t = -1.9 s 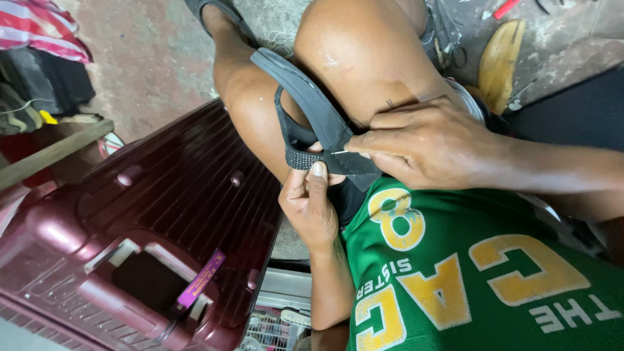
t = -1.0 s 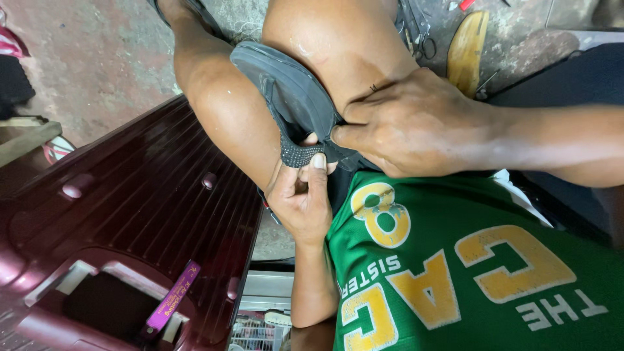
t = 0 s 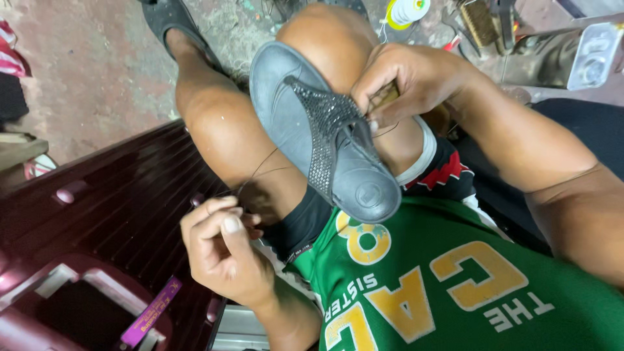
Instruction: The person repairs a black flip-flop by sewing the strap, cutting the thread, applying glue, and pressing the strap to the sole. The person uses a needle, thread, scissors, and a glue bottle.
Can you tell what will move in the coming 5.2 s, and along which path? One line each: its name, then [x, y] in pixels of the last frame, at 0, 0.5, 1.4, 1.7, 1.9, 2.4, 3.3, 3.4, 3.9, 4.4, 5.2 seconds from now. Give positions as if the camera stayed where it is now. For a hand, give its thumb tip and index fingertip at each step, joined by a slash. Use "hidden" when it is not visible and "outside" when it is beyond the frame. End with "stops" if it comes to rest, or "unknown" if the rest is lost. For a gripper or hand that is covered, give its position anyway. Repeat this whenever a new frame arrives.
black flip-flop with studded strap: [322, 132] [324, 130] [335, 127] [327, 129] [308, 126] [293, 125] [297, 127] [298, 127] [302, 121] [317, 120] [317, 114]
wooden-handled sewing awl: [382, 98] [385, 93] [384, 78] [382, 87] [372, 102] [353, 130] [342, 155] [349, 148] [388, 142] hidden hidden
black sewing thread: [258, 171] [385, 129] [325, 181] [300, 203] [382, 137] [363, 137] [343, 137] [342, 137] [363, 135] [370, 150] [382, 180]
left hand: [227, 216]/[233, 213] [335, 194]/[274, 146] [330, 199]/[327, 168] [284, 223]/[284, 223] [288, 270]/[296, 261] [304, 172]/[311, 179] [316, 176]/[315, 177] [318, 174]/[315, 173] [362, 188]/[346, 182] [356, 182]/[354, 182] [385, 174]/[364, 142]
right hand: [371, 132]/[377, 118] [369, 130]/[373, 121] [384, 108]/[366, 111] [376, 121]/[369, 116] [359, 136]/[362, 132] [344, 152]/[331, 150] [340, 170]/[356, 143] [344, 172]/[364, 140] [388, 155]/[413, 138] [377, 173]/[366, 131] [373, 186]/[372, 173]

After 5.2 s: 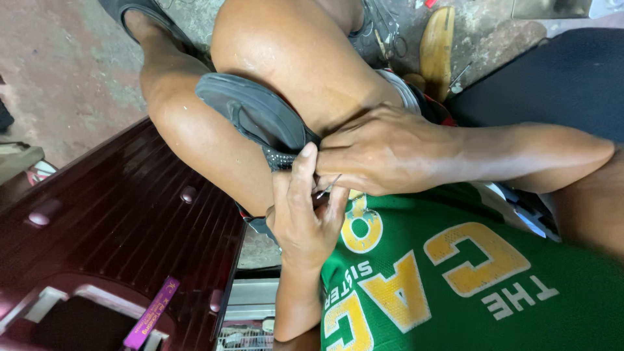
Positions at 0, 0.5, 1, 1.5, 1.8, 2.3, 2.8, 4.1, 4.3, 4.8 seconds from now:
black flip-flop with studded strap: [261, 119] [267, 125] [256, 119] [268, 122] [265, 123] [261, 136] [255, 131] [274, 132] [276, 133] [265, 137]
wooden-handled sewing awl: hidden [450, 93] [411, 119] [385, 137] [373, 146] [379, 123] [349, 150] [335, 155] [331, 154] hidden
black sewing thread: [330, 185] [300, 172] [331, 184] [343, 102] [341, 107] [329, 143] [309, 143] [339, 77] [354, 98] [320, 108]
left hand: [343, 172]/[306, 147] [325, 184]/[279, 155] [359, 175]/[303, 147] [366, 177]/[286, 144] [362, 174]/[278, 142] [263, 209]/[257, 200] [292, 178]/[278, 174] [283, 186]/[282, 197] [257, 200]/[265, 188] [303, 179]/[284, 196]
right hand: [332, 186]/[328, 172] [410, 98]/[416, 103] [334, 174]/[341, 163] [407, 15]/[397, 27] [388, 130]/[361, 105] [374, 145]/[349, 110] [318, 186]/[305, 130] [340, 186]/[313, 129] [341, 168]/[347, 148] [299, 197]/[315, 181]

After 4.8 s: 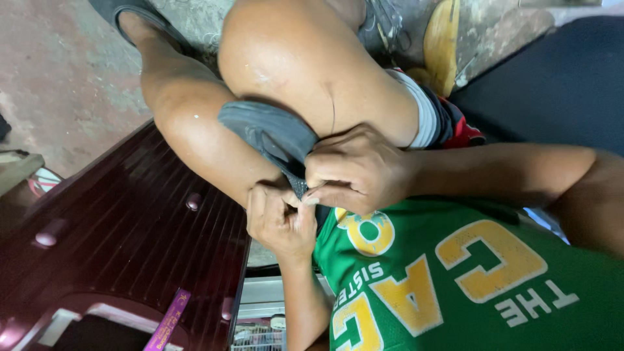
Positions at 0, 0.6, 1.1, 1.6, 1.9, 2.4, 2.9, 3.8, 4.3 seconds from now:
black flip-flop with studded strap: [275, 138] [280, 128] [282, 144] [255, 111] [244, 98] [241, 88] [209, 109] [252, 11] outside
wooden-handled sewing awl: hidden hidden [458, 27] outside outside stops
large metal scissors: [392, 27] [392, 27] [392, 27] [392, 27] [392, 27] hidden hidden outside [396, 50]
black sewing thread: [331, 107] [339, 94] [364, 100] [440, 32] [440, 32] hidden hidden hidden [232, 92]
left hand: [314, 179]/[295, 197] [326, 193]/[305, 199] [290, 189]/[290, 188] [257, 153]/[262, 164] [251, 128]/[256, 144] [232, 133]/[228, 115] [200, 154]/[200, 115] [277, 78]/[252, 90] [316, 74]/[223, 66]
right hand: [312, 200]/[328, 183] [313, 184]/[326, 172] outside [417, 24]/[415, 24] [424, 12]/[422, 7] [381, 53]/[380, 52] [360, 48]/[357, 43] outside/[427, 0] [469, 146]/[427, 139]

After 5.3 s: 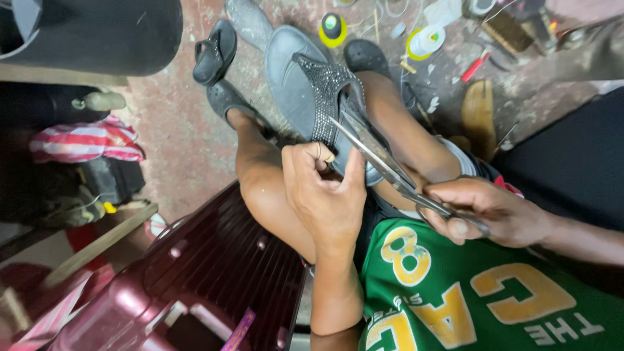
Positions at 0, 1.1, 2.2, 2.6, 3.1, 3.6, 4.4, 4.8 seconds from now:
black flip-flop with studded strap: [317, 98] [330, 90] [308, 111] [377, 135] [383, 132] [374, 129] [368, 138] [374, 122]
large metal scissors: [402, 183] [420, 167] [473, 75] [513, 45] [506, 39] [506, 51] [454, 141] [456, 127]
black sewing thread: [320, 154] [335, 155] hidden hidden hidden [293, 197] [314, 159] [318, 142]
left hand: [357, 144]/[328, 160] [376, 141]/[345, 155] [296, 210]/[288, 135] [325, 224]/[331, 149] [314, 196]/[300, 133] [364, 166]/[334, 168] [337, 161]/[331, 157] [340, 149]/[333, 147]
right hand: [454, 228]/[447, 231] [469, 186]/[448, 198] [474, 121]/[428, 108] [497, 80]/[453, 49] [462, 84]/[457, 61] [452, 102]/[463, 68] [519, 185]/[529, 148] [557, 156]/[542, 126]

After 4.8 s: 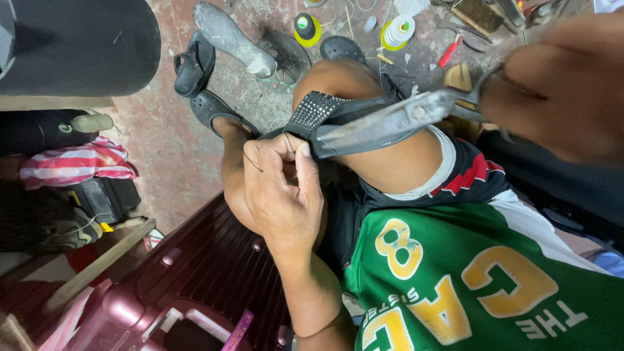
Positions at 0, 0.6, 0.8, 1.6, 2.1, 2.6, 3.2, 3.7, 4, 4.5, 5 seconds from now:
black flip-flop with studded strap: [331, 117] [331, 109] [329, 112] [324, 133] [255, 114] [273, 100] [257, 115] [257, 114] [233, 137] [186, 219] [239, 175]
large metal scissors: [421, 111] [394, 113] [388, 117] [493, 66] [450, 73] [431, 83] [416, 95] hidden hidden hidden hidden
red lighter: [449, 52] [449, 52] [449, 52] [449, 52] [449, 52] [449, 52] [449, 52] [449, 52] [462, 51] [483, 49] [377, 117]
left hand: [303, 148]/[294, 146] [306, 140]/[296, 141] [307, 142]/[299, 141] [324, 165]/[277, 133] [280, 144]/[255, 141] [300, 126]/[258, 122] [282, 137]/[245, 135] [285, 141]/[242, 140] [252, 164]/[237, 145] [207, 222]/[213, 194] [239, 220]/[243, 208]
right hand: [526, 127]/[507, 99] [483, 125]/[497, 114] [477, 128]/[488, 112] [463, 83]/[473, 78] [437, 87]/[449, 84] [422, 106]/[435, 107] [426, 102]/[423, 103] [456, 44]/[483, 28] [457, 43]/[479, 26] [473, 39]/[478, 27] [353, 166]/[358, 130]

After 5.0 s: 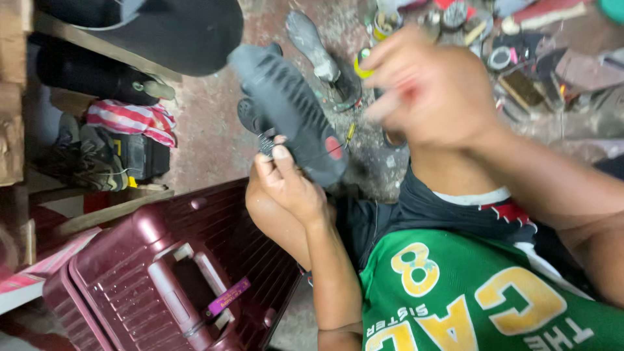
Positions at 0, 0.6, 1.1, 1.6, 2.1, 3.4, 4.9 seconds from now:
black flip-flop with studded strap: [288, 112] [318, 81] [350, 84] [326, 132] [301, 132] [236, 115] [237, 102]
red lighter: [409, 94] [365, 100] [389, 108] [369, 138] [343, 129] [270, 79] [274, 102]
left hand: [275, 149]/[280, 143] [296, 174]/[300, 170] [389, 206]/[378, 196] [351, 200]/[340, 192] [323, 177]/[291, 137] [229, 124]/[239, 99] [253, 111]/[234, 110]
right hand: [381, 122]/[394, 90] [336, 113]/[361, 107] [370, 104]/[359, 89] [349, 148]/[365, 145] [321, 146]/[341, 135] [269, 80]/[272, 75] [268, 96]/[282, 102]

